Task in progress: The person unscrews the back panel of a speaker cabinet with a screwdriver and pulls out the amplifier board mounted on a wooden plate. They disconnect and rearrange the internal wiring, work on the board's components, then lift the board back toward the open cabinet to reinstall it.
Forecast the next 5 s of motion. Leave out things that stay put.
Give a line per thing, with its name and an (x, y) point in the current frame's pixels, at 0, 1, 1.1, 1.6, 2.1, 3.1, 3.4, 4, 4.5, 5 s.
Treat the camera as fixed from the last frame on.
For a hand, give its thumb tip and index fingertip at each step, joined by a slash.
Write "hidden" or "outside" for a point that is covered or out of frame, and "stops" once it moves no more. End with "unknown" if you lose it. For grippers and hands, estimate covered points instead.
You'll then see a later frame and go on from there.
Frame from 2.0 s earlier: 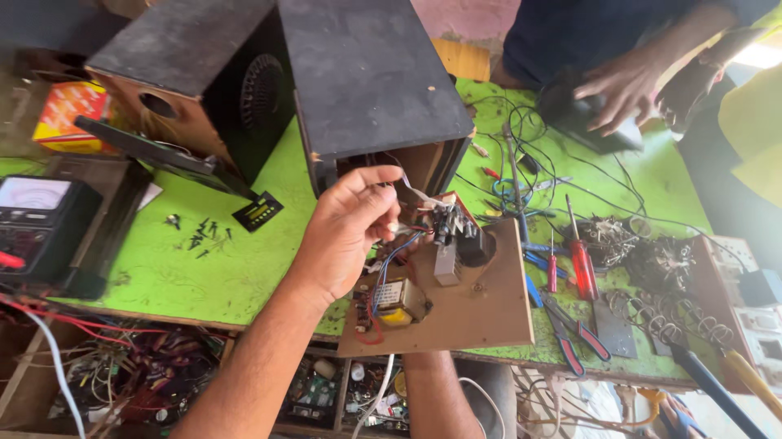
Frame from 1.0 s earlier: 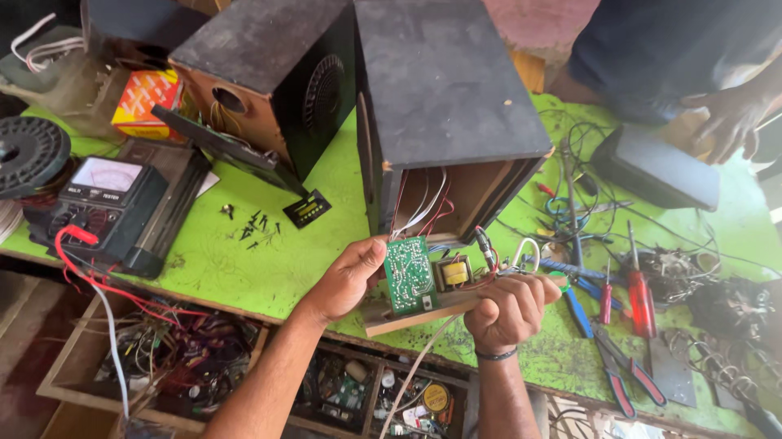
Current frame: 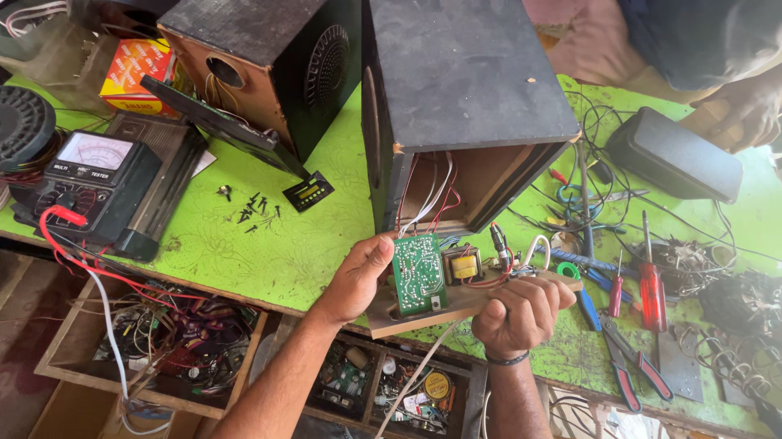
wooden plate with amplifier board: (457, 300) (461, 301) (461, 299) (463, 299) (463, 302) (464, 298) (479, 305) (556, 297) (547, 302) (530, 289)
left hand: (386, 240)/(419, 250) (389, 242)/(426, 248) (389, 243)/(426, 249) (391, 242)/(425, 248) (390, 244)/(425, 253) (390, 237)/(427, 244) (447, 236)/(466, 231) (505, 230)/(495, 201) (514, 222)/(498, 207) (503, 217)/(487, 205)
right hand: (494, 297)/(494, 298) (498, 299)/(498, 300) (498, 298)/(498, 299) (500, 299)/(499, 298) (499, 303)/(499, 300) (441, 319)/(486, 295) (539, 288)/(541, 269) (566, 281)/(525, 285) (549, 282)/(511, 284) (534, 270)/(499, 269)

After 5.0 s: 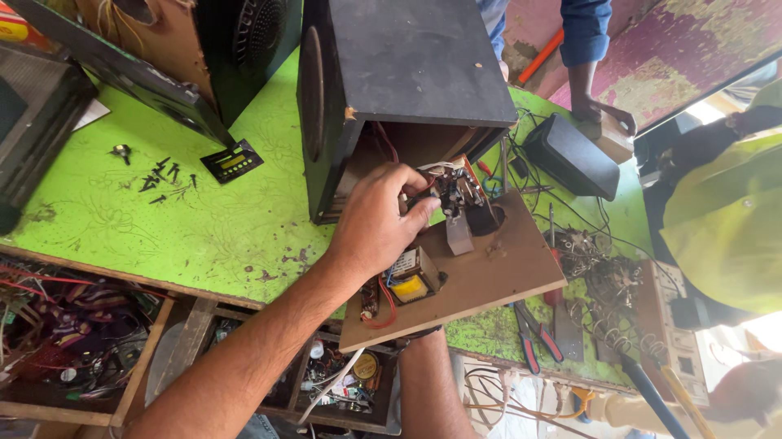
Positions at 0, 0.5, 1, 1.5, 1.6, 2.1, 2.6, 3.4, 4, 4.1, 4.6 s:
wooden plate with amplifier board: (452, 271) (458, 264) (458, 262) (455, 260) (458, 260) (461, 260) (472, 261) (484, 256) (466, 272) (458, 273) (458, 286)
red speaker wire: hidden hidden hidden hidden hidden hidden (352, 182) (345, 164) hidden hidden hidden
left hand: (435, 202)/(420, 190) (427, 206)/(418, 191) (428, 202)/(417, 194) (422, 203)/(414, 189) (419, 207)/(413, 189) (387, 192)/(392, 176) (339, 222)/(347, 206) (358, 240)/(347, 200) (340, 229)/(354, 186) (346, 211)/(357, 190) (361, 171)/(353, 149)
right hand: (457, 254)/(426, 252) (454, 252)/(425, 248) (452, 252)/(423, 245) (448, 249)/(420, 238) (447, 249)/(421, 238) (448, 247)/(422, 232) (455, 254)/(430, 235) (472, 239)/(441, 221) (459, 242)/(429, 233) (452, 241)/(421, 234) (436, 246)/(406, 240)

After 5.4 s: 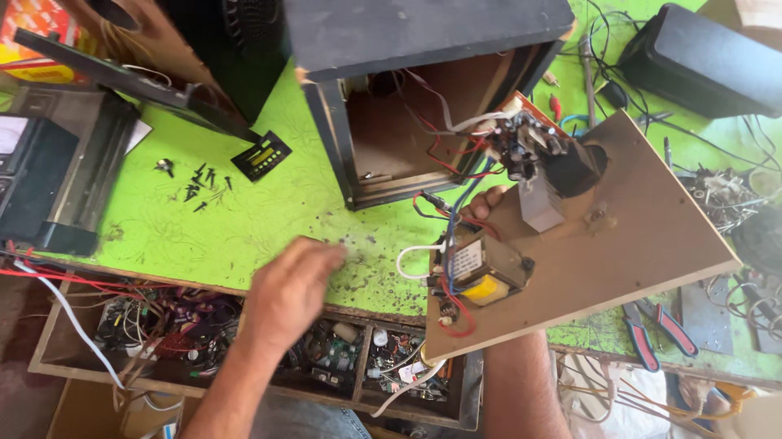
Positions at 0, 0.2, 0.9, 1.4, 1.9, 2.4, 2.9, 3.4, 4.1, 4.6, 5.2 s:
wooden plate with amplifier board: (566, 244) (573, 238) (569, 240) (569, 245) (580, 241) (574, 226) (582, 221) (587, 215) (598, 210) (594, 207) (590, 209)
left hand: (335, 258)/(343, 247) (298, 228)/(294, 212) (299, 223)/(288, 196) (375, 242)/(379, 217) (430, 262)/(427, 245) (428, 248)/(426, 234) (419, 230)/(421, 223) (428, 229)/(428, 222) (473, 146)/(472, 123) (450, 146)/(442, 143) (437, 140)/(432, 139)
right hand: (540, 202)/(498, 201) (542, 198)/(507, 199) (548, 202)/(512, 197) (554, 210)/(512, 205) (561, 215)/(519, 206) (568, 205)/(526, 193) (571, 201)/(527, 185) (573, 199)/(527, 182) (580, 193)/(533, 172) stops

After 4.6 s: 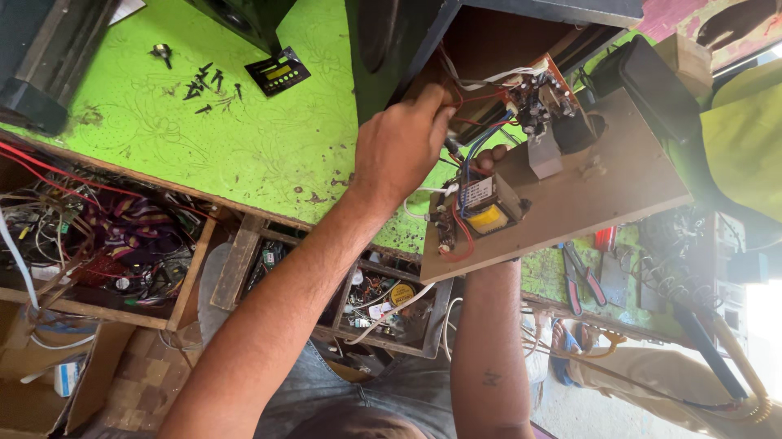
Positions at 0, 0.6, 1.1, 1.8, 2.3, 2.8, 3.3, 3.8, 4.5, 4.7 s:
wooden plate with amplifier board: (547, 189) (543, 191) (539, 193) (539, 195) (532, 190) (538, 191) (534, 191) (531, 191) (540, 187) (540, 186)
left hand: (451, 110)/(443, 106) (441, 102)/(436, 100) (532, 78)/(529, 63) (535, 74)/(525, 71) (505, 85)/(515, 57) (491, 101)/(497, 73) (501, 88)/(499, 77) (494, 84)/(501, 72) (499, 107)/(500, 118) (505, 105)/(505, 122)

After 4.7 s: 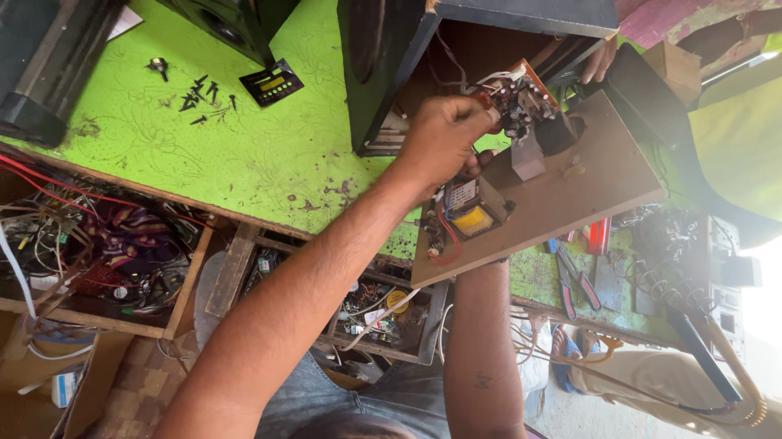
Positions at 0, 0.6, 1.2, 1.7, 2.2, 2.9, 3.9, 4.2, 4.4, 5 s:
wooden plate with amplifier board: (534, 191) (538, 194) (551, 183) (557, 184) (547, 198) (510, 219) (484, 211) stops
left hand: (496, 113)/(497, 130) (425, 152)/(430, 145) (441, 259)/(432, 226) (432, 194)/(422, 176) (462, 95)/(439, 71) (427, 57)/(418, 47) (424, 77)/(431, 106) (355, 123)/(363, 126) (364, 149)/(367, 146) (358, 146)/(362, 143)
right hand: (514, 176)/(492, 161) (523, 179)/(498, 158) (529, 171)/(497, 155) (541, 169)/(507, 166) (524, 182)/(494, 158) (501, 188)/(464, 177) (493, 187)/(459, 171) stops

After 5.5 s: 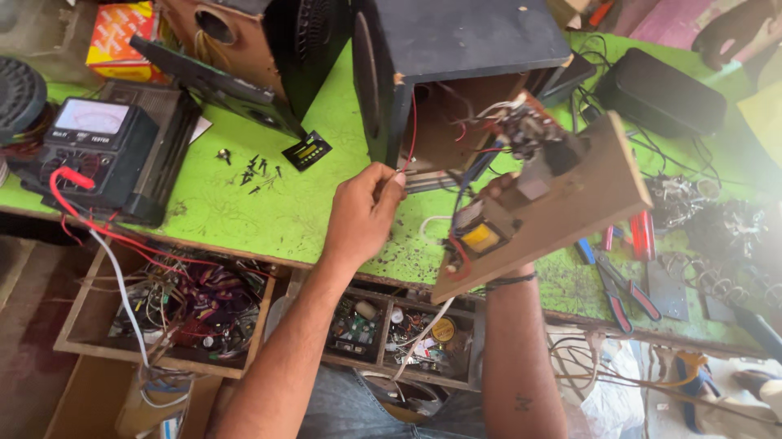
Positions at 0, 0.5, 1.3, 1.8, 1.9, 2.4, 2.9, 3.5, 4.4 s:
wooden plate with amplifier board: (538, 207) (551, 200) (553, 198) (541, 208) (539, 207) (554, 210) (555, 211) (550, 214) (584, 222)
red speaker wire: (413, 132) (389, 146) (426, 117) (447, 116) (447, 116) (447, 116) (447, 116) (447, 116) (434, 126)
left hand: (397, 181)/(396, 193) (402, 186)/(400, 193) (428, 185)/(408, 152) (420, 153)/(402, 131) (421, 167)/(412, 142) (386, 186)/(394, 172) (398, 192)/(403, 183) (390, 203)/(391, 188) (407, 199)/(417, 178)
right hand: (546, 189)/(507, 176) (564, 179)/(525, 167) (560, 180)/(522, 166) (551, 189)/(514, 173) (551, 191)/(513, 174) (557, 195)/(518, 178) (558, 194)/(520, 176) (556, 196)/(518, 180) (565, 188)/(526, 192)

